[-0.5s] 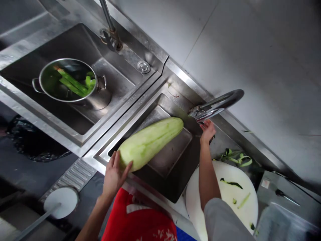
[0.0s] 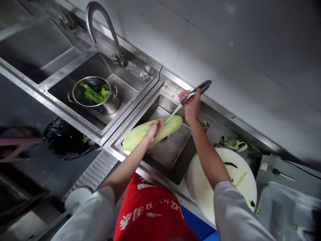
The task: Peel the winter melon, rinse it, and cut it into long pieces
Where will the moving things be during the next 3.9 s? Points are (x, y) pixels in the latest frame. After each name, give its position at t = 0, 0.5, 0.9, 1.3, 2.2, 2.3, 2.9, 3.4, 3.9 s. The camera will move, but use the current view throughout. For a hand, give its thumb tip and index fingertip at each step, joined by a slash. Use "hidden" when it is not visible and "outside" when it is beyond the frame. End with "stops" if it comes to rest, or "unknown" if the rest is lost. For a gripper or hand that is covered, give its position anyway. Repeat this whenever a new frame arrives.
black-handled steel cleaver: (276, 220) (276, 220) (276, 220) (279, 234) outside (251, 239) (229, 194) (205, 175) (202, 187)
chrome gooseneck faucet: (197, 92) (195, 96) (201, 84) stops
bunch of thin dark and pale peel strips: (235, 171) (235, 171) (235, 171) (235, 171) (235, 171) (235, 171) (221, 160) (207, 153) (198, 152)
left hand: (158, 120)/(162, 122) (182, 116)/(184, 118) (195, 148)/(196, 147) (199, 158)/(196, 156) (163, 173)/(158, 166) (161, 174)/(156, 168) (150, 178)/(147, 173) (171, 175)/(170, 170) (193, 164)/(196, 153)
right hand: (194, 90)/(183, 94) (189, 112)/(191, 114) (241, 195)/(242, 191) outside/(268, 240) outside (238, 238)/(226, 240) (221, 201)/(216, 205) (201, 180)/(197, 181) (199, 194)/(199, 202)

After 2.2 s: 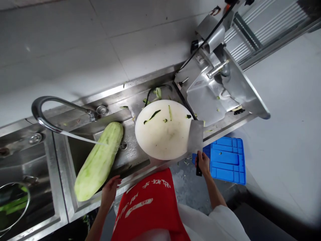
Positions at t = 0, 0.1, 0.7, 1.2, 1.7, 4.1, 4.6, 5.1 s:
black-handled steel cleaver: (196, 142) (196, 139) (168, 132) (149, 140) (146, 152) (163, 128) stops
bunch of thin dark and pale peel strips: (160, 116) (160, 116) (147, 120) (138, 126) (127, 135) hidden hidden hidden
left hand: (120, 177)/(119, 176) (120, 180)/(119, 179) (119, 190)/(121, 188) (115, 176)/(118, 171) (136, 144)/(133, 135) unknown
right hand: (198, 150)/(199, 157) (196, 146)/(197, 154) (175, 140)/(175, 145) (154, 145)/(156, 147) (154, 156)/(159, 159) (217, 111)/(217, 111) (217, 103)/(215, 100) (213, 125)/(210, 118)

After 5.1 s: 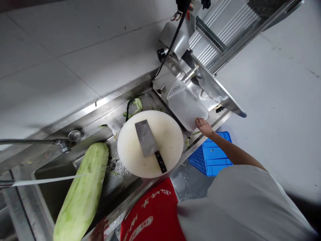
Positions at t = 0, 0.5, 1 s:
right hand: (198, 127)/(195, 120) (199, 127)/(196, 127) (190, 137)/(191, 133)

